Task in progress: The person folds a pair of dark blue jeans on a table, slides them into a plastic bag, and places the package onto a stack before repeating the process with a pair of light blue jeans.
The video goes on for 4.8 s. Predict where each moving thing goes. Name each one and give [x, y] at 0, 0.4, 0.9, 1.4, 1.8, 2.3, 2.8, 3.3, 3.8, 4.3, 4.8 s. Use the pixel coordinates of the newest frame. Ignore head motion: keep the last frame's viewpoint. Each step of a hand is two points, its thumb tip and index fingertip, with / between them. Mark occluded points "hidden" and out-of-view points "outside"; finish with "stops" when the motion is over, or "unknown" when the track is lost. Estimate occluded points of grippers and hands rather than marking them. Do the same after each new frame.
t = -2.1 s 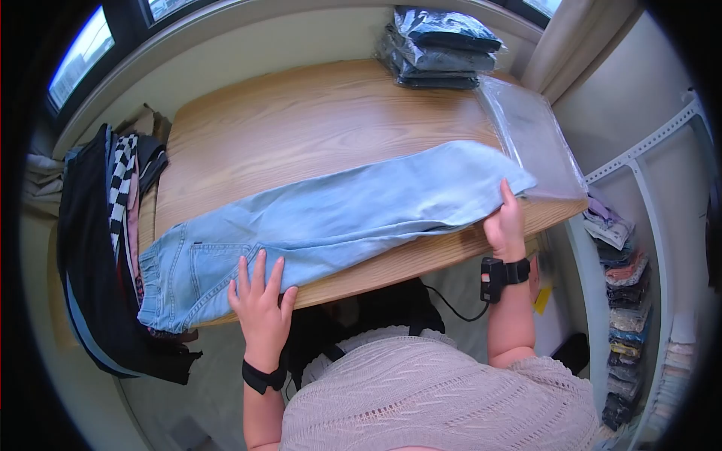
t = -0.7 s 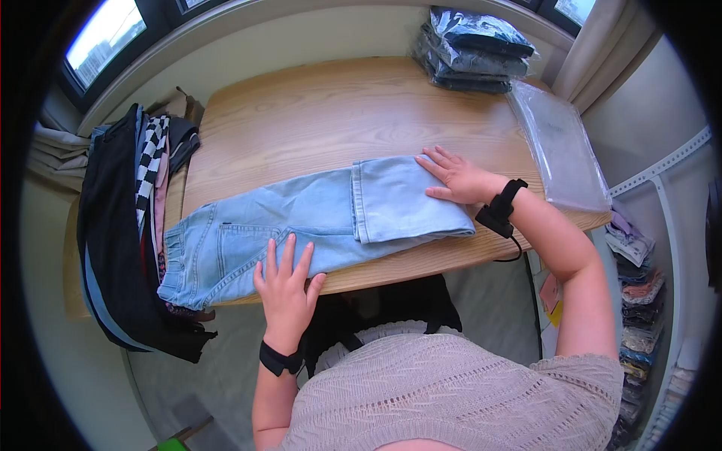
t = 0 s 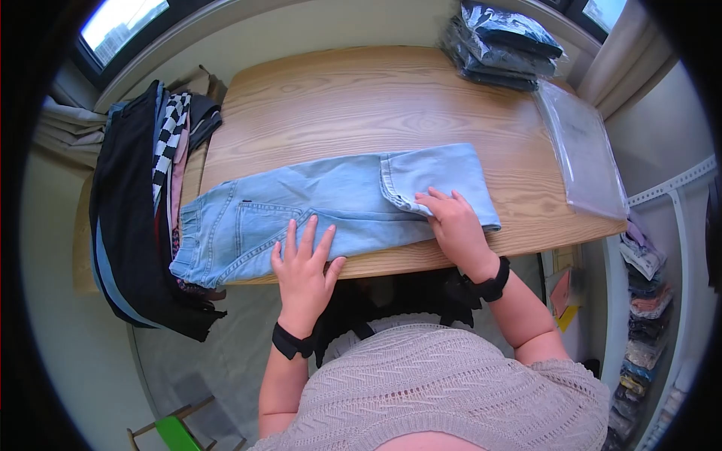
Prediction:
light blue jeans: [336, 207] [329, 206] [357, 194] [370, 194] [370, 196] [318, 204] [310, 208] [354, 200] [358, 199] stops
left hand: [341, 259]/[331, 230] [340, 260]/[330, 230] [382, 257]/[371, 223] [393, 255]/[382, 220] [393, 254]/[382, 218] [390, 257]/[378, 227] [391, 265]/[376, 237] [386, 256]/[377, 219] [358, 257]/[350, 223] stops
right hand: [429, 219]/[417, 201] [459, 203]/[475, 182] [506, 189]/[514, 184] [527, 196]/[518, 191] [476, 203]/[476, 192] [400, 235]/[376, 208] [402, 236]/[375, 212] [478, 188]/[472, 177] [503, 201]/[497, 209] [480, 151]/[477, 153] [495, 161]/[494, 149]

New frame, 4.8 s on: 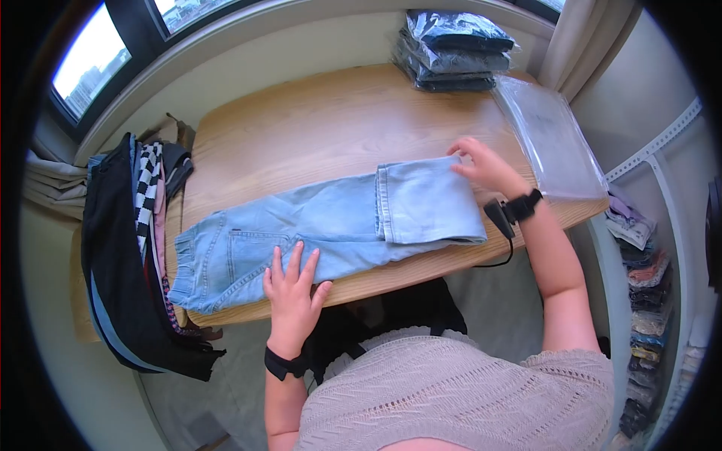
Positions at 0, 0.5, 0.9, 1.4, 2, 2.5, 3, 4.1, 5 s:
light blue jeans: [327, 225] [330, 226] [329, 227] [326, 226] [329, 228] [318, 235] [265, 248] [250, 256] [302, 225]
right hand: [453, 168]/[452, 156] [476, 228]/[454, 208] [482, 232]/[457, 209] [432, 213]/[428, 176] [461, 224]/[471, 220] [440, 212]/[438, 200] [331, 265]/[302, 238] [321, 283]/[287, 264] [319, 279]/[309, 246]

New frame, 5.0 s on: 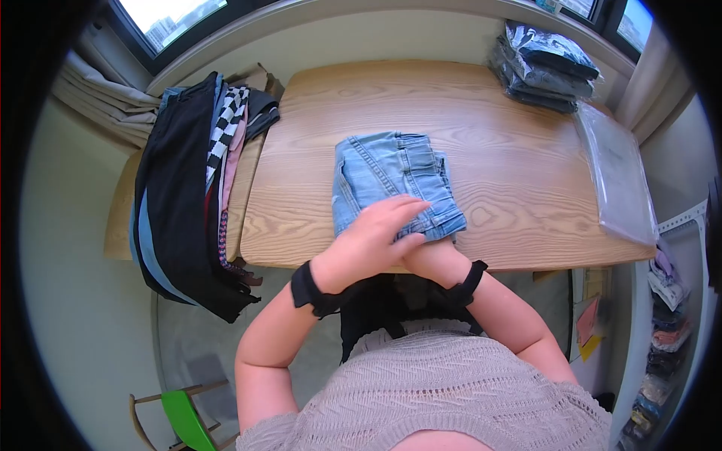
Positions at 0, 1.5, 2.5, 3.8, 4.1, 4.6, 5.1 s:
light blue jeans: [395, 186] [399, 200] [410, 189] [410, 189] [410, 189] [410, 189] [431, 199]
clear plastic bag: [617, 173] [617, 173] [617, 173] [442, 141] [417, 176] [342, 189] [323, 194]
left hand: [418, 247]/[428, 205] [376, 264]/[397, 235] [413, 250]/[425, 219] [358, 217]/[361, 177] [362, 214]/[362, 183] [269, 225]/[269, 202] [270, 235]/[269, 215]
right hand: [389, 245]/[389, 211] [438, 154]/[444, 158] [484, 189]/[485, 180] [393, 247]/[392, 244] [389, 262]/[379, 248] [476, 184]/[478, 192] [462, 202]/[454, 195]

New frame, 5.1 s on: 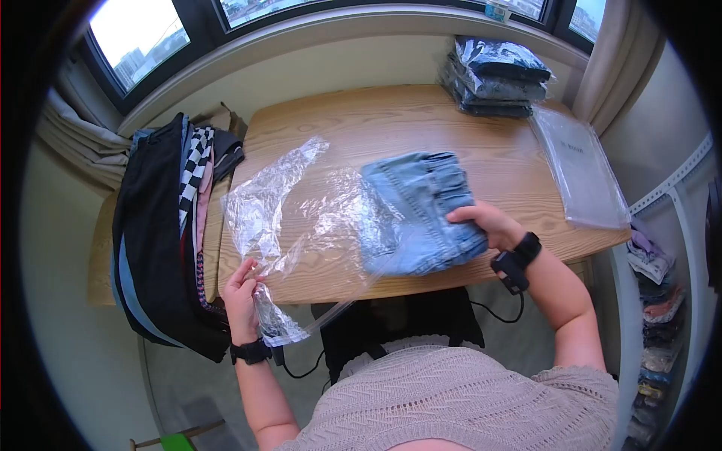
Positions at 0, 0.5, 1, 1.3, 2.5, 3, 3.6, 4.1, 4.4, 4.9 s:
light blue jeans: [422, 214] [507, 224] [512, 223] [513, 228] [391, 245] [375, 243] [377, 227] [309, 158] [301, 150] [313, 175]
clear plastic bag: [302, 231] [350, 200] [352, 195] [352, 197] [326, 190] [323, 192] [355, 204] [320, 188] [313, 180] [326, 213]
left hand: [253, 279]/[249, 258] [279, 240]/[275, 216] [354, 295]/[352, 263] [344, 286]/[343, 253] [328, 285]/[332, 246] [397, 303]/[387, 274] [426, 314]/[404, 282] [402, 300]/[377, 267] [398, 301]/[376, 268] [321, 349]/[322, 354]
right hand: [449, 216]/[438, 212] [535, 247]/[522, 237] [544, 237]/[531, 229] [552, 248]/[536, 236] [418, 257]/[400, 255] [411, 250]/[390, 250] [401, 234]/[379, 235] [331, 165]/[317, 169] [318, 158]/[307, 161] [442, 240]/[447, 258]

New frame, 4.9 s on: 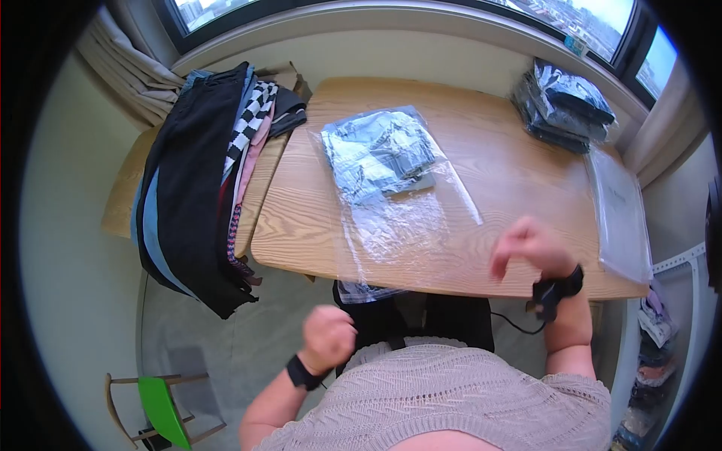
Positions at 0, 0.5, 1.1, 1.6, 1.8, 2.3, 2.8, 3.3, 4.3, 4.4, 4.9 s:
light blue jeans: [378, 154] [378, 154] [429, 188] [443, 204] [443, 204] [443, 204] [439, 214] [456, 194] stops
clear plastic bag: [393, 197] [396, 202] [433, 232] [435, 249] [436, 250] [440, 226] [434, 216] [461, 222] [482, 250] [482, 249] [473, 238]
left hand: [349, 327]/[348, 332] [335, 222]/[333, 239] [369, 242]/[362, 257] [338, 256]/[340, 240] [360, 276]/[381, 257] [362, 258]/[370, 266] [354, 239]/[364, 251] [399, 271]/[417, 264] [452, 316]/[458, 310] [458, 317]/[466, 310] [472, 326]/[482, 317]
right hand: [496, 252]/[494, 269] [456, 192]/[456, 202] [499, 249]/[495, 259] [525, 264]/[526, 244] [513, 268]/[503, 245] [510, 258]/[500, 259] [510, 244]/[498, 257] [548, 228]/[544, 224] [494, 337]/[483, 319] [487, 311]/[491, 278] [481, 273]/[491, 245]

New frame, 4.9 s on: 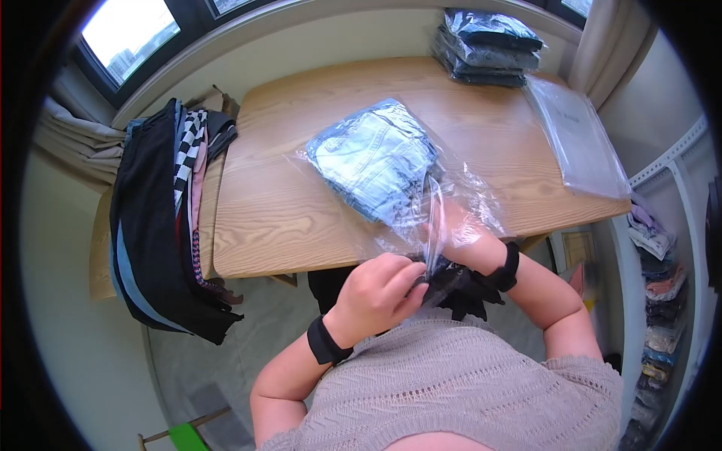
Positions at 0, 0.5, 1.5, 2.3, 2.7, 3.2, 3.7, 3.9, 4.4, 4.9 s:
light blue jeans: [372, 160] [370, 158] [380, 176] [407, 165] [409, 164] [418, 158] [417, 167] [427, 166] [432, 164] [436, 168]
clear plastic bag: [400, 194] [393, 200] [390, 202] [409, 202] [411, 199] [411, 193] [417, 199] [427, 200] [442, 200] [444, 200]
left hand: [415, 282]/[421, 269] [330, 209]/[334, 217] [332, 217]/[333, 226] [326, 214]/[328, 230] [340, 112]/[341, 125] [339, 120]/[341, 131] [360, 223]/[359, 235] [374, 233]/[370, 244] [399, 98]/[391, 103] [414, 116]/[408, 116]
right hand: [425, 228]/[430, 197] [426, 156]/[423, 150] [423, 170]/[411, 169] [437, 175]/[429, 170] [438, 180]/[428, 175] [444, 181]/[426, 184] [433, 186]/[430, 174] [451, 171]/[440, 165] [466, 175]/[455, 170] [477, 173]/[467, 170]

